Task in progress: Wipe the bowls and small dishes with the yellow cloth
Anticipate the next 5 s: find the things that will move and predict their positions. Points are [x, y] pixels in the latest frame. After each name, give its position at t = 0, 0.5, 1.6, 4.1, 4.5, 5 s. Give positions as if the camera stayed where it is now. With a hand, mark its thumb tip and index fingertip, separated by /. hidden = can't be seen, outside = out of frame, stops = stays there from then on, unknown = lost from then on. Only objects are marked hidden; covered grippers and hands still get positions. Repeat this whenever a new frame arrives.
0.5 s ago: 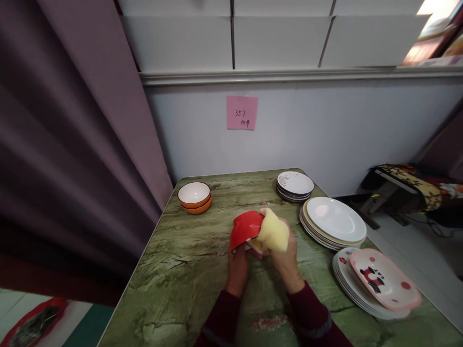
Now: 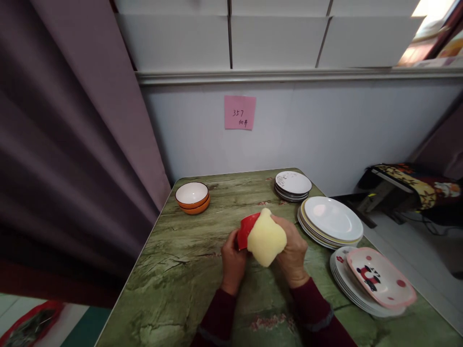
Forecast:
red bowl with white inside: [248, 231] [248, 232] [240, 228] [190, 189] stops
yellow cloth: [265, 238] [270, 238] [270, 226] [255, 273] stops
right hand: [269, 233]/[271, 218] [265, 233]/[272, 217] [276, 220]/[293, 202] [266, 259]/[261, 260] [264, 257]/[263, 263] [263, 253]/[259, 262]

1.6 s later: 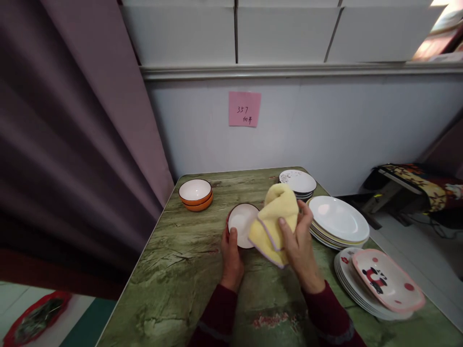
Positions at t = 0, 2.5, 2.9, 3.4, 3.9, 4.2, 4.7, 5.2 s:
red bowl with white inside: [243, 226] [193, 186] stops
yellow cloth: [274, 225] [259, 271] [259, 270] [259, 271] [274, 284] [284, 293] outside outside
left hand: [233, 228]/[233, 219] [183, 184]/[176, 184] [182, 185]/[176, 184] [186, 184]/[180, 186] unknown
right hand: [280, 219]/[297, 200] [269, 257]/[264, 258] [268, 255]/[266, 262] [266, 251]/[262, 260] unknown

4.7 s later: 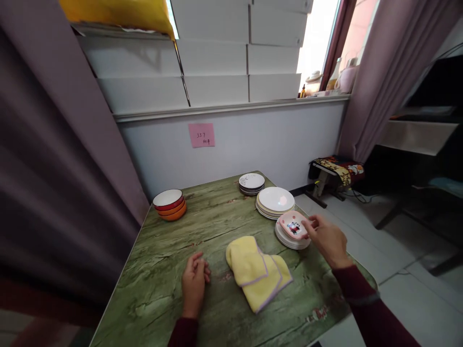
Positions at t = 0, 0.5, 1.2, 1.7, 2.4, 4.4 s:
yellow cloth: [256, 271] [256, 271] [256, 271] [254, 273] [240, 282] [243, 282]
pink square cartoon dish: [294, 226] [296, 224] [226, 253] [210, 271] [227, 305] [221, 294]
left hand: [205, 258]/[203, 255] [206, 262]/[204, 257] [201, 260]/[220, 250] [181, 274]/[201, 260] [214, 280]/[227, 268] [215, 278]/[221, 269]
right hand: [303, 224]/[308, 223] [310, 223]/[312, 226] [236, 250]/[241, 256] [244, 287]/[237, 261] [243, 314]/[222, 293] [243, 299]/[226, 287]

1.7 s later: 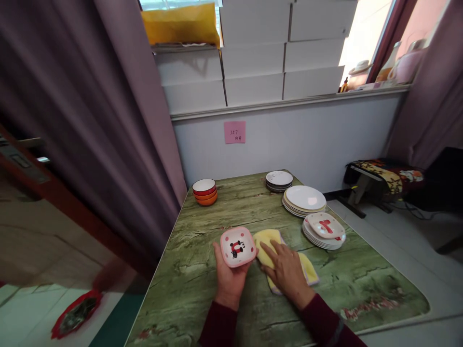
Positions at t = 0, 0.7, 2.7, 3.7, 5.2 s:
yellow cloth: [279, 257] [268, 257] [270, 258] [266, 263] [264, 258]
pink square cartoon dish: [238, 247] [252, 276] [248, 266] [255, 272] hidden
left hand: [217, 242]/[233, 234] [245, 251]/[256, 245] [247, 247]/[250, 243] [254, 267]/[254, 258] unknown
right hand: [268, 267]/[262, 244] [269, 284]/[252, 263] [268, 273]/[255, 259] [262, 270]/[259, 250] [270, 275]/[263, 259]

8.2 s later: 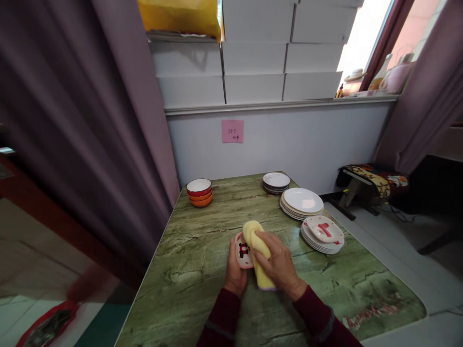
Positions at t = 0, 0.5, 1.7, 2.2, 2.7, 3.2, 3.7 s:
yellow cloth: [258, 249] [260, 260] [272, 280] [263, 253] [265, 253] [262, 257] [278, 244]
pink square cartoon dish: [245, 251] [247, 245] [250, 246] [258, 267] [250, 254] [245, 246] [238, 245]
left hand: [234, 238]/[246, 233] [237, 239]/[252, 238] [247, 245]/[251, 239] [265, 263]/[264, 247] [247, 250]/[248, 239] [241, 246]/[242, 242] [233, 246]/[234, 242]
right hand: [256, 251]/[255, 235] [264, 270]/[251, 260] [266, 263]/[258, 256] [272, 262]/[254, 240] [260, 248]/[264, 230] [262, 249]/[266, 235] [288, 231]/[285, 224]

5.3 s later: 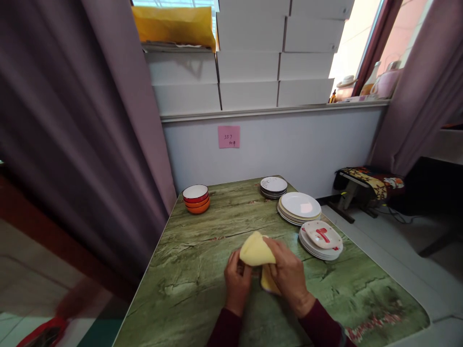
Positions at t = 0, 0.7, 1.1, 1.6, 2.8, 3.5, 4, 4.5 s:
yellow cloth: [258, 254] [259, 264] [265, 263] [251, 259] [260, 252] [261, 257] [262, 258] [255, 251]
pink square cartoon dish: hidden [241, 260] [247, 260] hidden [245, 252] [245, 253] [247, 250] [248, 267]
right hand: [270, 257]/[262, 239] [259, 259]/[258, 242] [267, 257]/[264, 243] [266, 261]/[253, 243] [260, 251]/[259, 237] [259, 254]/[260, 244] [258, 250]/[258, 247] [258, 254]/[257, 239]

